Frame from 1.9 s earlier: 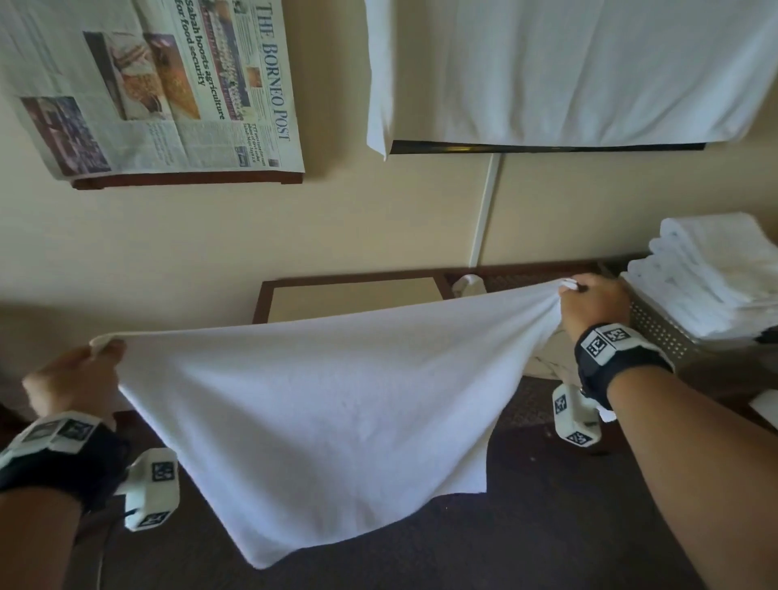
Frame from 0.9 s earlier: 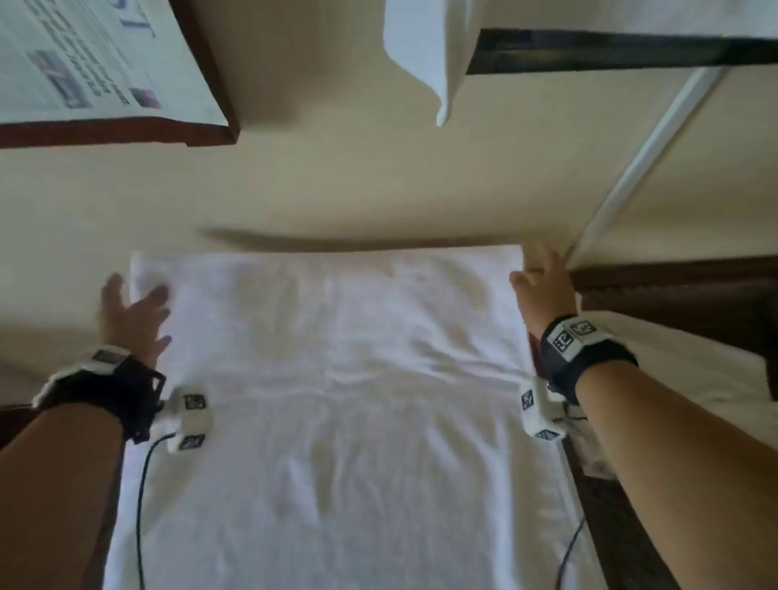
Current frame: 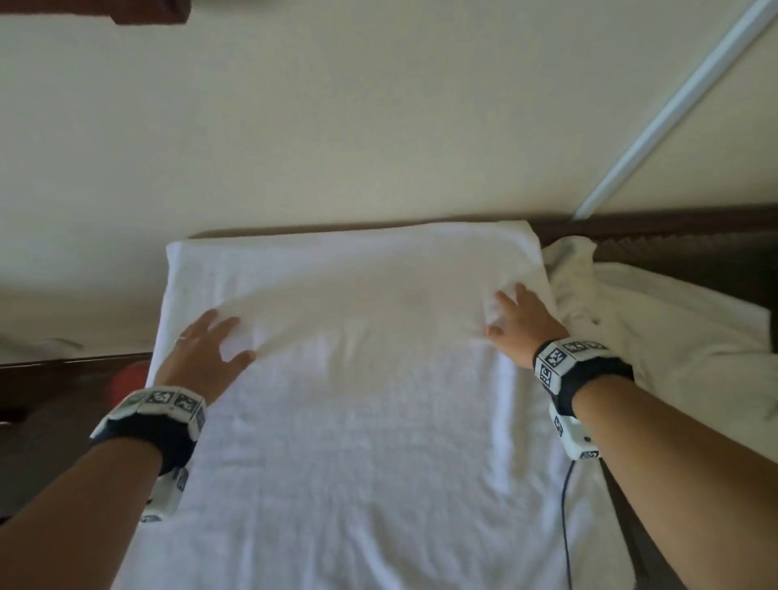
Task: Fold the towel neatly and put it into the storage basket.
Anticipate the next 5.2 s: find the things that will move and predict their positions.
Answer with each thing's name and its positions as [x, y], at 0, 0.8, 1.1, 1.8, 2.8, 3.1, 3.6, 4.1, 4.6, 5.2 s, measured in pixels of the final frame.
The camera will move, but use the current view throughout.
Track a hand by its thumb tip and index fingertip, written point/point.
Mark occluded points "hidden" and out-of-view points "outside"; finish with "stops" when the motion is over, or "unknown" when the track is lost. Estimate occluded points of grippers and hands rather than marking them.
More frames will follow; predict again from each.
white hotel towel with gold lettering: [362, 408] [370, 411] [365, 376] [345, 439] [359, 418] [362, 375] [355, 359] [356, 445] [371, 415] [380, 386]
left hand: [251, 353]/[234, 319] [288, 425]/[260, 367] [296, 366]/[267, 322] outside/[219, 585] [144, 489]/[178, 470] [155, 363]/[180, 354] [234, 422]/[215, 377] [230, 533]/[203, 511] [259, 353]/[252, 331] [267, 284]/[260, 264]
right hand: [493, 325]/[498, 295] [516, 435]/[536, 370] [512, 380]/[529, 329] outside/[524, 530] [590, 452]/[569, 445] [552, 333]/[538, 333] [492, 379]/[497, 344] [525, 481]/[531, 454] [502, 326]/[501, 317] [496, 275]/[495, 255]

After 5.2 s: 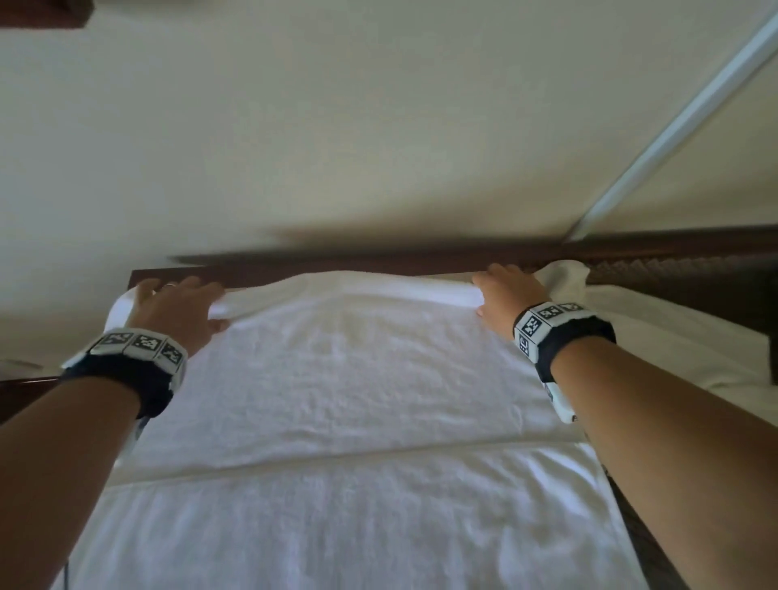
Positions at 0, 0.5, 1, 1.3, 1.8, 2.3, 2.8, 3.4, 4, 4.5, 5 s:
white hotel towel with gold lettering: [353, 432] [330, 537] [323, 570] outside [307, 573] [316, 542] [516, 432] [470, 471] [476, 469] [469, 464] [543, 473]
left hand: [227, 316]/[219, 293] [131, 442]/[98, 434] outside outside outside outside [403, 571]/[372, 526] [341, 540]/[355, 482] [345, 555]/[375, 532] [396, 502]/[361, 450] [526, 504]/[497, 443]
right hand: [481, 306]/[480, 282] [547, 394]/[554, 367] outside outside outside [584, 561]/[610, 531] outside outside/[463, 577] outside [490, 562]/[549, 556] [613, 550]/[640, 546]

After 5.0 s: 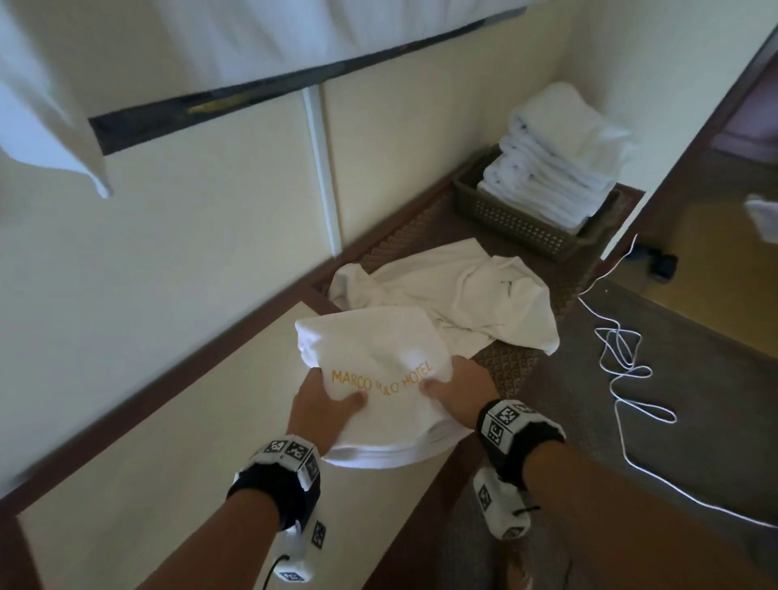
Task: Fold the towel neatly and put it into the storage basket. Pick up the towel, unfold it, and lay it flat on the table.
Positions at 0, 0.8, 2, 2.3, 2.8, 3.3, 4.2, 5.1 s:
white hotel towel with gold lettering: [381, 380] [674, 223] [580, 118] [583, 128] stops
left hand: [368, 395]/[340, 382] [666, 205]/[639, 198] [600, 129]/[581, 133] [604, 137]/[578, 141] [555, 118]/[526, 101] [554, 128]/[524, 111] [575, 198]/[553, 198] [516, 294]/[492, 290]
right hand: [420, 381]/[439, 371] [727, 207]/[739, 208] [622, 99]/[610, 105] [623, 114]/[605, 114] [575, 110]/[557, 88] [575, 120]/[559, 106] [605, 139]/[596, 139] [530, 265]/[527, 264]

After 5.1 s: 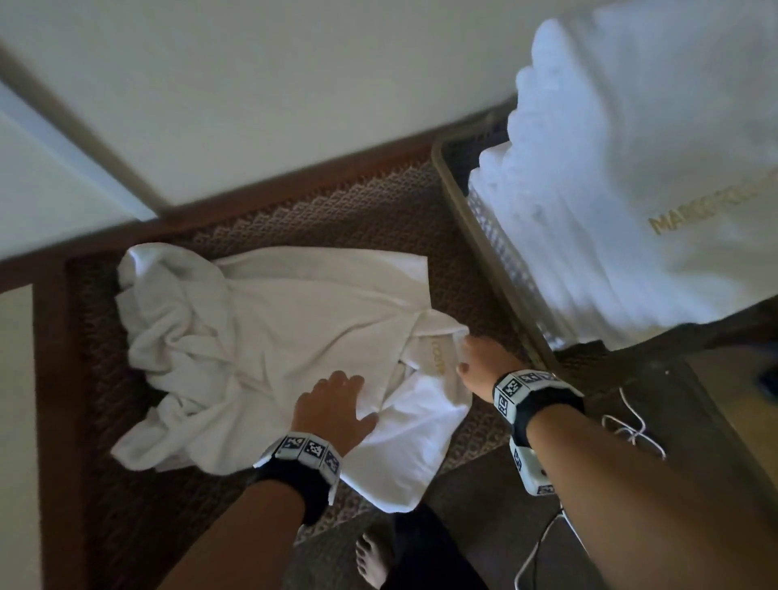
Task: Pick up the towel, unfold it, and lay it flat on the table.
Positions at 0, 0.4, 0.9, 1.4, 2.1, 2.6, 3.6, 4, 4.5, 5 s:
white hotel towel with gold lettering: [292, 359] [290, 351] [195, 519] hidden hidden hidden hidden hidden hidden hidden
left hand: [378, 412]/[361, 377] [353, 374]/[357, 370] [57, 298]/[29, 320] unknown
right hand: [459, 361]/[462, 352] [449, 345]/[455, 320] [402, 344]/[423, 341] unknown

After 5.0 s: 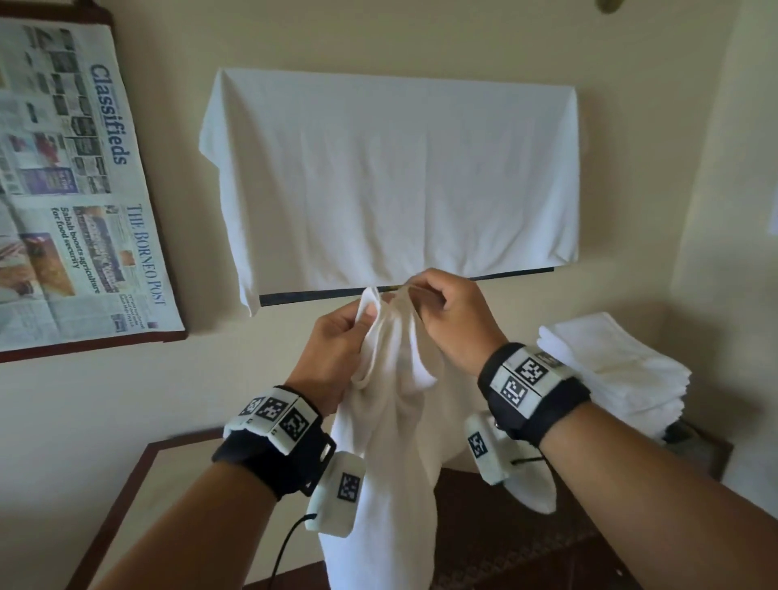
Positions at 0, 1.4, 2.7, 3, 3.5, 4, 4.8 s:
white hotel towel with gold lettering: [389, 444] [447, 520] outside outside outside outside outside
left hand: [379, 305]/[395, 324] [379, 355]/[398, 370] [135, 546]/outside [90, 564]/outside [36, 397]/[21, 481] outside/[83, 301] [202, 307]/[203, 346]
right hand: [413, 295]/[404, 299] [471, 415]/[486, 435] [162, 535]/[180, 524] [355, 542]/[368, 560] [252, 344]/[206, 356] outside [232, 321]/[256, 324]

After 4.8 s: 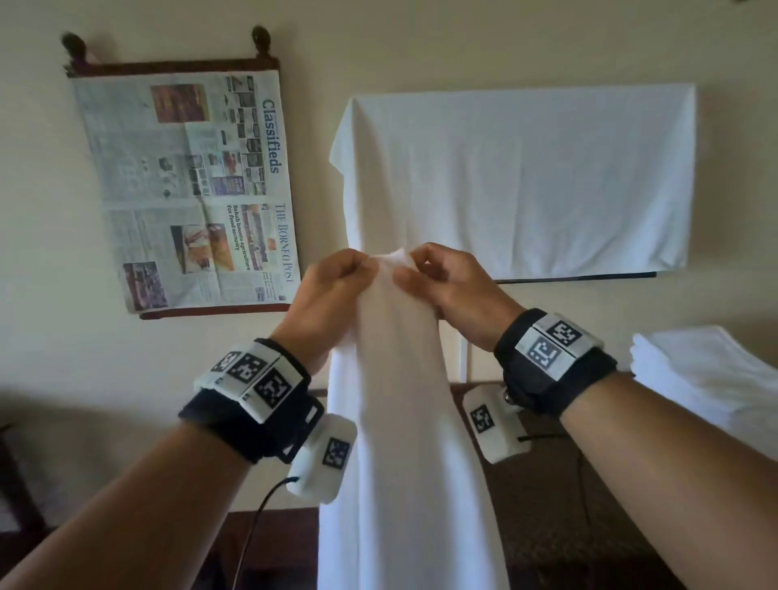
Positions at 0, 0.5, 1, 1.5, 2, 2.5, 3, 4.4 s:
white hotel towel with gold lettering: [407, 438] [403, 432] [424, 469] [462, 487] [440, 465] [365, 487] [267, 502] [212, 497]
left hand: [376, 264]/[378, 286] [362, 261]/[365, 274] [406, 298]/[402, 307] [466, 346]/[469, 361] [407, 320]/[417, 331] [340, 337]/[333, 345] [303, 377]/[303, 390] [202, 444]/[179, 464]
right hand: [396, 272]/[403, 279] [466, 483]/[469, 488] [514, 452]/[506, 451] [471, 376]/[474, 372] [488, 525]/[485, 528] [499, 542]/[494, 528] [315, 386]/[314, 381] [278, 357]/[270, 359]

